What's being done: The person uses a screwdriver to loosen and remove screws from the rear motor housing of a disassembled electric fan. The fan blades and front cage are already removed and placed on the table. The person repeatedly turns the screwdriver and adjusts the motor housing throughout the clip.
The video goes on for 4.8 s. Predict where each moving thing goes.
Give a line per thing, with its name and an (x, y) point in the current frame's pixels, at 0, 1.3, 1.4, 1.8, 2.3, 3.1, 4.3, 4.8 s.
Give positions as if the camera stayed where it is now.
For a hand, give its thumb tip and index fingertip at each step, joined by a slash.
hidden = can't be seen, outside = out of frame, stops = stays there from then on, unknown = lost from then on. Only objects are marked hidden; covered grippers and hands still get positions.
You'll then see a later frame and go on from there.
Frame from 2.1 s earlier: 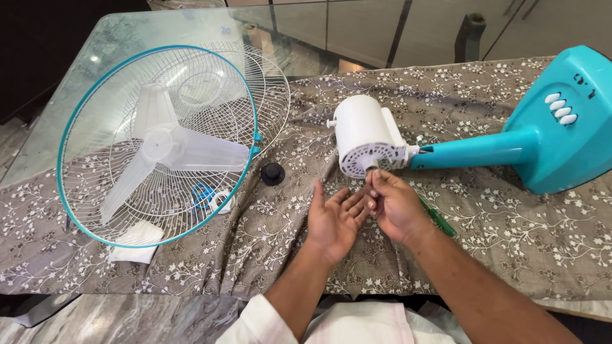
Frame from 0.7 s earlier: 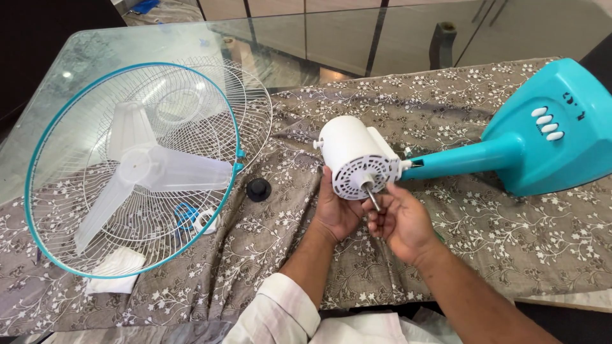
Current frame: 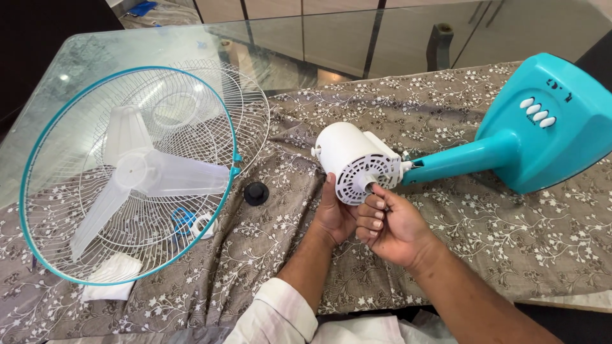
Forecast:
green-handled screwdriver: (428, 235) (428, 235) (428, 235) (419, 224) (410, 213) (410, 188) (381, 153) (385, 165)
left hand: (326, 172)/(367, 178) (336, 173)/(358, 186) (336, 171)/(364, 180) (336, 171)/(363, 173) (333, 172)/(365, 173) (336, 172)/(366, 174) (334, 171)/(367, 174) (339, 171)/(370, 176)
right hand: (373, 185)/(384, 206) (368, 194)/(365, 190) (375, 196)/(371, 193) (409, 193)/(400, 190) (410, 226)/(423, 211) (404, 196)/(408, 181) (367, 159)/(383, 148) (367, 173)/(386, 165)

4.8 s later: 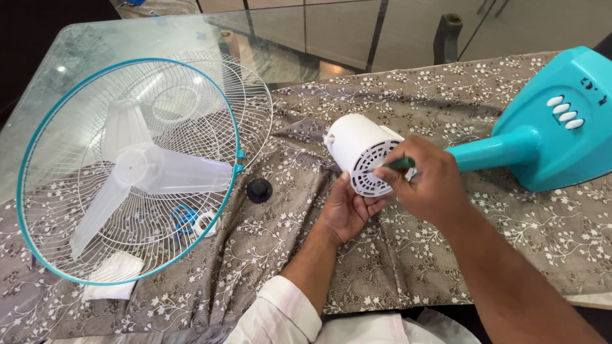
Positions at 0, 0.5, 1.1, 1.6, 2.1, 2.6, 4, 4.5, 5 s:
green-handled screwdriver: (396, 165) (389, 205) (411, 168) (403, 188) (390, 205) (401, 196) (485, 203) (455, 221) (437, 224)
left hand: (345, 169)/(376, 174) (342, 169)/(372, 173) (345, 170)/(376, 174) (346, 171)/(376, 175) (345, 171)/(373, 173) (346, 168)/(377, 174) (335, 167)/(377, 169) stops
right hand: (376, 172)/(395, 164) (379, 206)/(383, 201) (389, 167)/(398, 166) (379, 183)/(386, 174) (379, 203)/(378, 199) (378, 192)/(390, 185) (456, 198)/(467, 198) (426, 232)/(436, 213) (425, 214)/(424, 204)

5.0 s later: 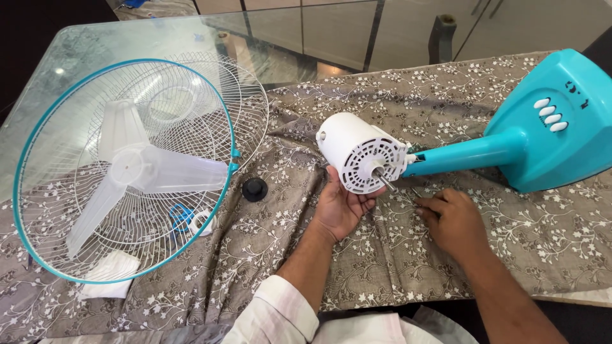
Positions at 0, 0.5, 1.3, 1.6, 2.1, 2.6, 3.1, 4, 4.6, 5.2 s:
green-handled screwdriver: (419, 198) (419, 198) (419, 198) (419, 198) (419, 198) (419, 198) (419, 198) (419, 198) (419, 198) (427, 214)
left hand: (327, 165)/(368, 166) (331, 168)/(371, 171) (339, 173)/(368, 177) (341, 174)/(365, 188) (337, 172)/(367, 186) (336, 167)/(366, 185) (335, 166)/(363, 188) (341, 168)/(361, 190) (342, 168)/(359, 193) (335, 168)/(374, 172)
right hand: (419, 212)/(418, 203) (413, 206)/(414, 201) (371, 187)/(369, 182) (368, 187)/(367, 183) (365, 190)/(365, 188) (363, 189)/(357, 190) (364, 187)/(358, 192) (360, 188)/(356, 194) (363, 187)/(357, 196) (399, 206)/(397, 210)

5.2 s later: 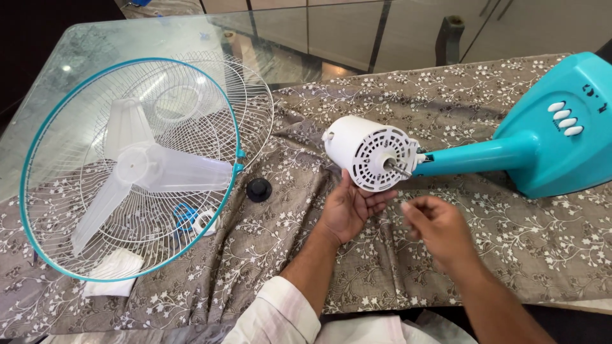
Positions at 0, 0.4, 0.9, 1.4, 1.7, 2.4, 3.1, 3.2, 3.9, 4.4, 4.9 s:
green-handled screwdriver: (437, 220) (435, 220) (453, 197) (402, 224) (391, 222) (389, 220) (392, 225) (392, 224) (387, 234) (385, 230) (386, 223)
left hand: (342, 167)/(382, 171) (354, 175)/(378, 172) (352, 175)/(381, 177) (338, 164)/(379, 170) (344, 166)/(378, 170) (344, 166)/(379, 171) (340, 166)/(377, 169) (347, 167)/(374, 168) (357, 174)/(375, 173) stops
right hand: (406, 206)/(404, 210) (431, 234)/(441, 219) (464, 201)/(454, 197) (408, 228)/(395, 229) (392, 224)/(380, 228) (394, 224)/(381, 229) (400, 218)/(383, 223) (399, 216)/(389, 225) (392, 225)/(384, 233) (395, 222)/(372, 230) (393, 220)/(385, 226)

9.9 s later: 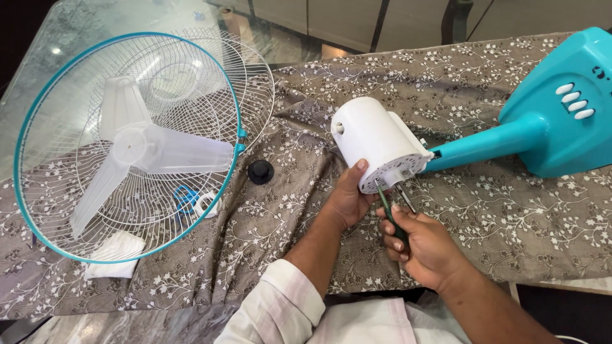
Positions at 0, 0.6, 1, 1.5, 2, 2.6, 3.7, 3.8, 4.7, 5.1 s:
teal table fan body with white motor housing: (471, 148) (478, 142) (485, 139) (508, 129) (543, 132) (539, 138) (418, 89) (407, 88) (415, 91) (413, 99)
green-handled screwdriver: (391, 216) (450, 204) (435, 149) (474, 106) (505, 148) (492, 181) (438, 113) (429, 111) (455, 172) (511, 171)
left hand: (362, 162)/(379, 160) (332, 156)/(389, 157) (338, 160)/(391, 155) (331, 160)/(364, 171) (402, 153)/(400, 145) (468, 191)/(463, 182) (434, 187)/(427, 177) (434, 194)/(427, 179) (440, 198)/(425, 172) (437, 194)/(419, 175)
right hand: (399, 208)/(382, 217) (418, 205)/(440, 177) (409, 144)/(418, 130) (456, 93)/(447, 98) (480, 140)/(465, 144) (477, 172)/(463, 160) (422, 108)/(401, 119) (414, 106)/(394, 119) (463, 164)/(465, 153) (505, 178)/(502, 162)

